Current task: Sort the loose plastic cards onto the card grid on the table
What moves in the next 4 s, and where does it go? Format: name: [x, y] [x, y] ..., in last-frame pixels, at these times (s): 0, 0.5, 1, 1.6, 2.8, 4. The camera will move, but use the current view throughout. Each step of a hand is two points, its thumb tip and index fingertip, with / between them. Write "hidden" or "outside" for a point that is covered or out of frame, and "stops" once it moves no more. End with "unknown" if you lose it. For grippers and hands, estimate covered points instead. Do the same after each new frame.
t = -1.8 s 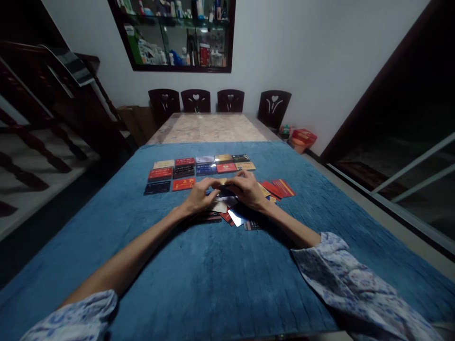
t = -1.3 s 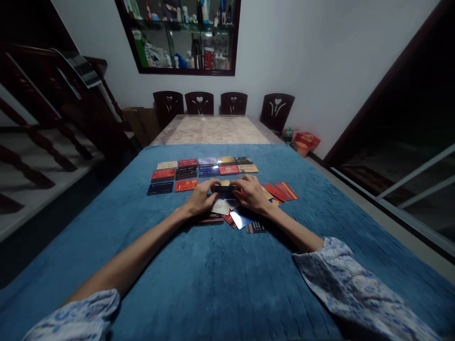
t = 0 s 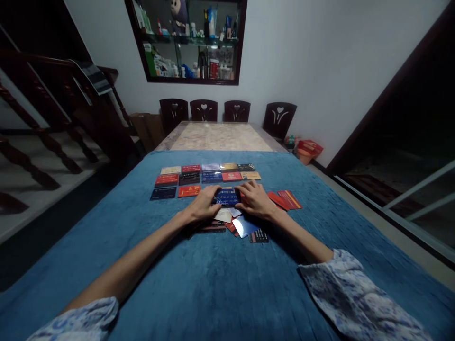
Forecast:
dark blue card with white lettering: [227, 196] [221, 188] [213, 178] stops
left hand: [219, 204]/[224, 191] [212, 196]/[216, 183] [206, 186]/[211, 176] [205, 182]/[207, 176] [205, 182]/[207, 175] [216, 192]/[225, 188]
right hand: [236, 205]/[233, 189] [230, 197]/[226, 183] [224, 187]/[220, 177] [220, 183]/[218, 175] [216, 181]/[217, 174] [233, 188]/[230, 187]

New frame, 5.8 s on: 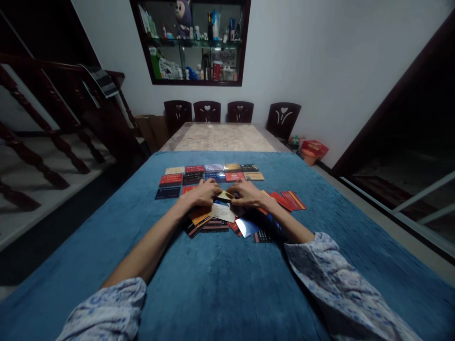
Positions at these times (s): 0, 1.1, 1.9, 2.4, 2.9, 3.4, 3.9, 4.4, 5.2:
black card with gold back: [225, 196] [226, 188] [224, 186] [225, 187] [227, 185] [233, 185] [243, 179] [250, 170] [251, 166]
left hand: [213, 200]/[220, 199] [213, 189]/[221, 189] [213, 190]/[221, 185] [213, 189]/[220, 182] [217, 190]/[223, 181] [226, 193]/[228, 182] [238, 186]/[239, 179] [245, 178]/[245, 171] [243, 169]/[244, 167]
right hand: [232, 202]/[228, 197] [233, 185]/[230, 184] [236, 189]/[230, 182] [237, 189]/[231, 181] [237, 190]/[232, 178] [241, 192]/[236, 178] [253, 186]/[246, 174] [258, 177]/[253, 168] [258, 169]/[251, 162]

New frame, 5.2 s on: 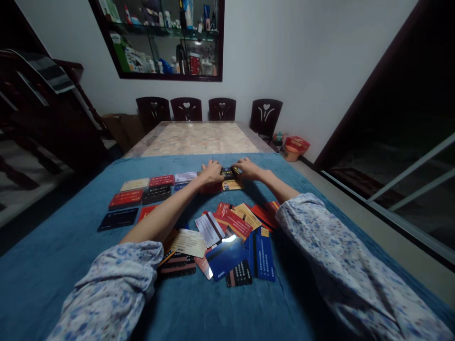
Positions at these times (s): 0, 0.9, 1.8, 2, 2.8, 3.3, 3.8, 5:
pale lavender card: [209, 228] [209, 228] [209, 228] [209, 228] [209, 228] [207, 224] [209, 221] [207, 213]
left hand: [221, 178]/[222, 175] [221, 179]/[225, 176] [221, 184]/[228, 182] [218, 190]/[225, 187] [204, 217]/[203, 211] [202, 216]/[199, 214] [211, 221]/[208, 216] [206, 225]/[197, 223]
right hand: [238, 176]/[231, 168] [239, 175]/[232, 173] [239, 178]/[232, 174] [237, 182]/[231, 178] [219, 204]/[213, 203] [216, 215]/[204, 216] [218, 216]/[206, 212] [220, 212]/[211, 208]

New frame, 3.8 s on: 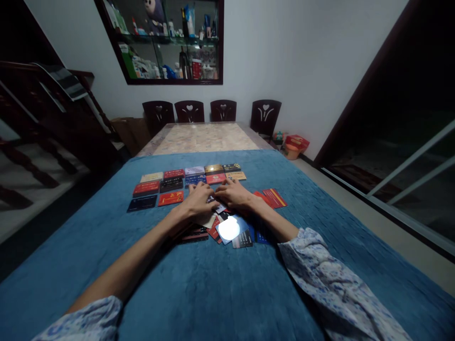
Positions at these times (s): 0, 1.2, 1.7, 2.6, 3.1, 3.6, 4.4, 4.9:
pale lavender card: [217, 205] [215, 199] [214, 200] [209, 190] stops
left hand: [218, 204]/[215, 201] [214, 207]/[207, 207] [211, 208]/[206, 209] [198, 198]/[204, 201] [195, 196]/[204, 188] [198, 198]/[205, 188] stops
right hand: [223, 202]/[214, 199] [225, 198]/[218, 195] [225, 200]/[215, 197] [215, 191]/[212, 191] [219, 192]/[212, 186] [219, 196]/[212, 185] stops

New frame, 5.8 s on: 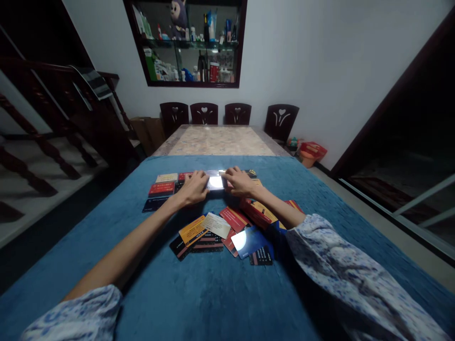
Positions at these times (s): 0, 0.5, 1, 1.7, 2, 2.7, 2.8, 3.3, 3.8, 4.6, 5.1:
pale lavender card: [215, 183] [209, 174] stops
left hand: [207, 190]/[210, 183] [203, 181]/[203, 177] [203, 178]/[204, 175] [202, 180]/[202, 179] [203, 179]/[205, 177] [201, 179]/[207, 172] [200, 177]/[207, 171] [205, 182]/[212, 178] [213, 197]/[220, 193] [240, 228]/[233, 225] [243, 227]/[235, 218]
right hand: [228, 189]/[221, 180] [220, 180]/[217, 173] [218, 176]/[213, 170] [217, 179]/[214, 174] [217, 178]/[214, 175] [217, 178]/[213, 173] [217, 177]/[213, 170] [222, 179]/[218, 176] [230, 191]/[224, 190] [232, 207]/[227, 208] [237, 206]/[222, 204]

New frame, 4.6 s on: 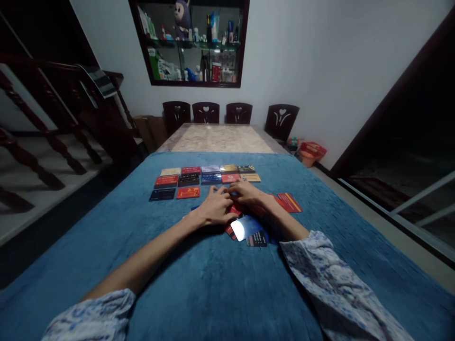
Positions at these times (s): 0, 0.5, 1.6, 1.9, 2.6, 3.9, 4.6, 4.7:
red card with pale lettering: [235, 208] [235, 206] [225, 199] [223, 199] [224, 195] [220, 190] stops
left hand: [239, 216]/[232, 214] [241, 215]/[234, 208] [221, 201]/[216, 204] [225, 207]/[216, 206] [217, 199]/[215, 204] [206, 192]/[213, 188] [210, 196]/[215, 188] [210, 196]/[214, 188]
right hand: [232, 198]/[227, 199] [236, 198]/[223, 196] [230, 194]/[228, 189] [229, 198]/[222, 195] [232, 195]/[224, 194] [232, 190]/[226, 185] stops

